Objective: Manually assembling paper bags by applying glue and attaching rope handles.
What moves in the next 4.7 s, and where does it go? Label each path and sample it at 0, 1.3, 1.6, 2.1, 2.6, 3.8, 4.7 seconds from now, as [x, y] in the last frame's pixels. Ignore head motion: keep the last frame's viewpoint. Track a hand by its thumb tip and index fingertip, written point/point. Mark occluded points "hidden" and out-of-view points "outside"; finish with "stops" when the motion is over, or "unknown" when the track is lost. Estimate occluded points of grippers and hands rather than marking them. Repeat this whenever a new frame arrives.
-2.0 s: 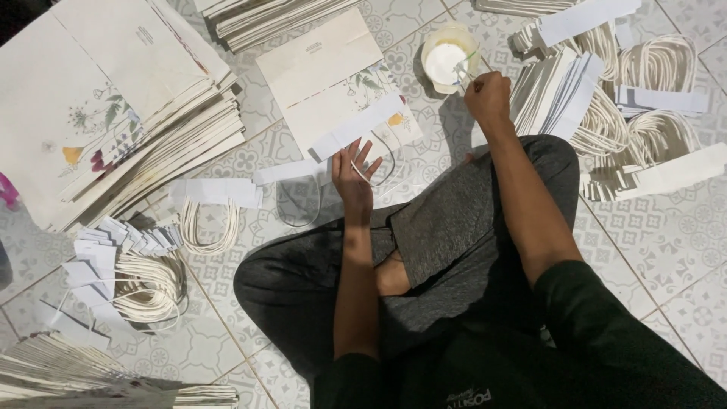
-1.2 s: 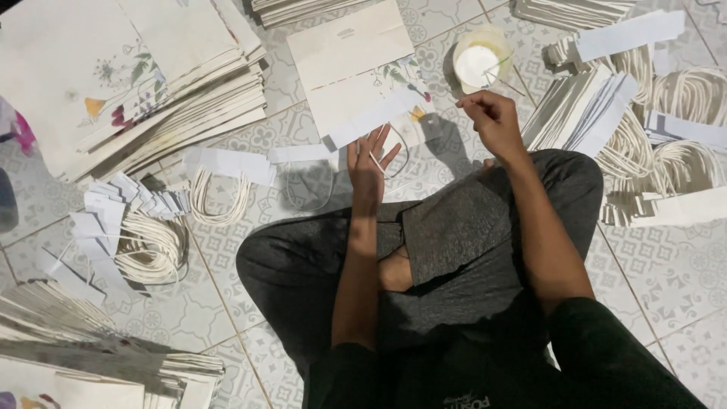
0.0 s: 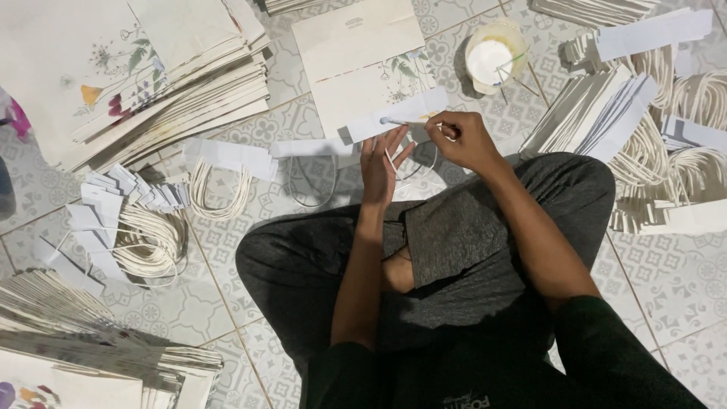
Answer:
thin glue applicator stick: [413, 123] [423, 117] [437, 111] [406, 126] [421, 119] [438, 109] [439, 111]
left hand: [381, 134]/[378, 118] [376, 134]/[376, 121] [374, 133]/[382, 132] [379, 136]/[377, 124] [376, 135]/[377, 124] [371, 135]/[376, 134] [368, 137]/[373, 144]
right hand: [433, 129]/[427, 129] [441, 124]/[437, 123] [455, 119]/[452, 118] [427, 134]/[420, 132] [439, 128]/[434, 126] [454, 118]/[450, 122] [454, 119]/[451, 124]

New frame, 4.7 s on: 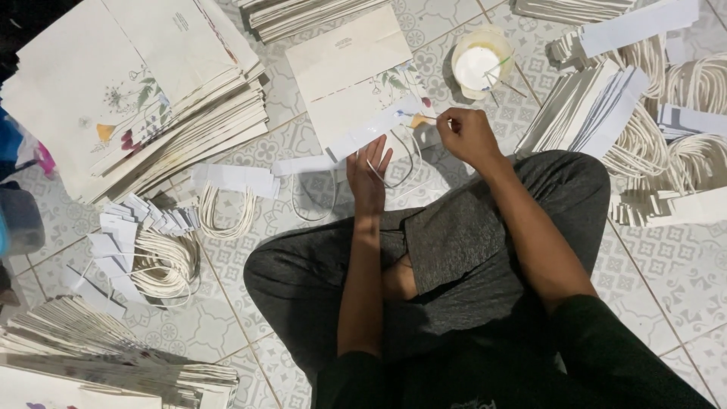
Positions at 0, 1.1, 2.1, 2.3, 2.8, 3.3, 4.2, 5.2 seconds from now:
thin glue applicator stick: [427, 117] [392, 145] [398, 141] [410, 131] [432, 118] [497, 71] [472, 87] [472, 87]
rope handle with white paper strip: [379, 136] [397, 140] [392, 139] [387, 140] [383, 139] [382, 138] [387, 116] [399, 100]
left hand: [360, 148]/[365, 154] [381, 150]/[379, 138] [375, 149]/[376, 139] [368, 149]/[371, 140] [366, 150]/[369, 141] [366, 151]/[367, 141] [375, 150]/[375, 140] [361, 166]/[349, 148]
right hand: [442, 123]/[440, 128] [407, 150]/[403, 155] [416, 144]/[414, 149] [426, 138]/[424, 142] [447, 124]/[444, 131] [504, 85]/[505, 85] [424, 121]/[414, 122] [406, 133]/[398, 129]

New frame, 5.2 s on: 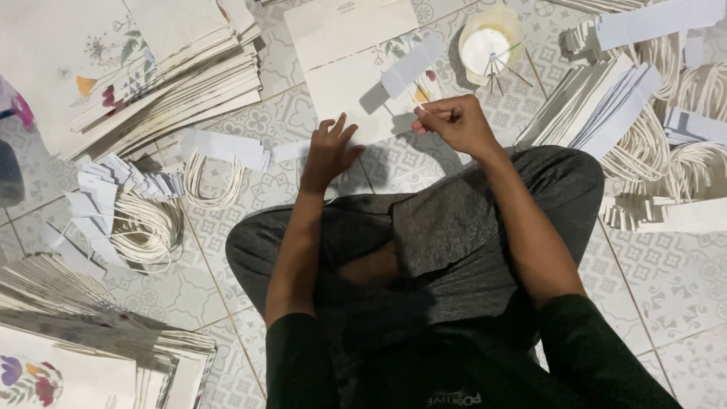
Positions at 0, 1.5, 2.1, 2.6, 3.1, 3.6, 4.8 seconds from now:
rope handle with white paper strip: [417, 77] [386, 158] [391, 135] [393, 139] [396, 149] [397, 151] [392, 146]
left hand: [367, 145]/[357, 124] [353, 119]/[354, 119] [359, 121]/[357, 123] [365, 127]/[361, 129] [342, 131]/[337, 119] [370, 144]/[357, 126] [361, 132]/[355, 129]
right hand: [420, 114]/[413, 109] [403, 191]/[412, 203] [396, 159]/[403, 166] [383, 160]/[387, 158] [424, 150]/[430, 146] [422, 149]/[426, 147] [416, 150]/[419, 149]

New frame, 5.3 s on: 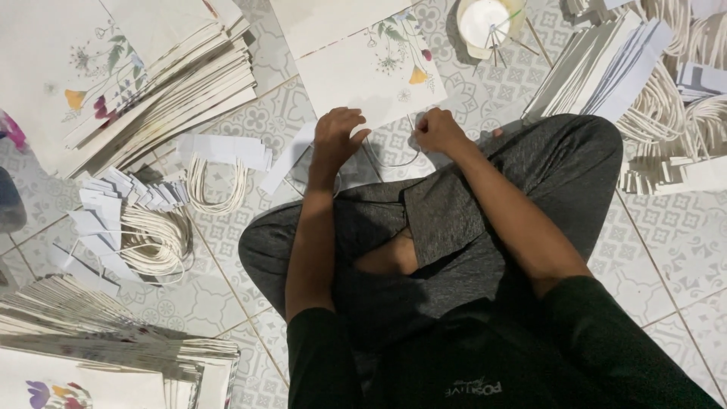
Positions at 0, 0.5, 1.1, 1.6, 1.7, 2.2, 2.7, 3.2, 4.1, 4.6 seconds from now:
left hand: [373, 126]/[364, 118] [364, 114]/[360, 113] [361, 112]/[355, 113] [366, 119]/[361, 120] [366, 120]/[361, 120] [366, 120]/[361, 121] [367, 121]/[362, 120] [363, 117]/[360, 119] [367, 124]/[363, 123] [361, 130]/[365, 123]
right hand: [417, 136]/[421, 134] [418, 135]/[421, 136] [420, 134]/[422, 134] [421, 134]/[422, 132] [421, 134]/[422, 132] [423, 135]/[424, 136] [422, 135]/[423, 138] [423, 135]/[424, 138] [424, 135]/[423, 137] [399, 131]/[400, 117]

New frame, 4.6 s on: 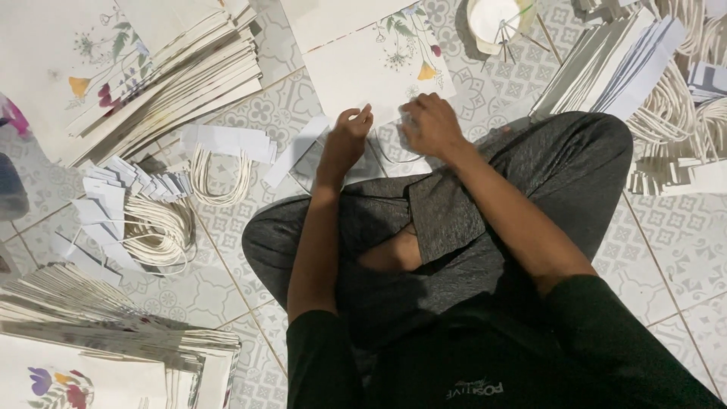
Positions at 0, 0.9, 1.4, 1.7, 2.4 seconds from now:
rope handle with white paper strip: [303, 158] [303, 158] [303, 158] [303, 154] [369, 115]
left hand: [367, 125]/[371, 117] [362, 119]/[365, 109] [354, 122]/[346, 116] [315, 140]/[294, 108] [362, 116]/[334, 81]
right hand: [406, 126]/[407, 112] [383, 123]/[383, 97] [418, 95]/[428, 83] [409, 104]/[417, 105] [388, 127]/[379, 130]

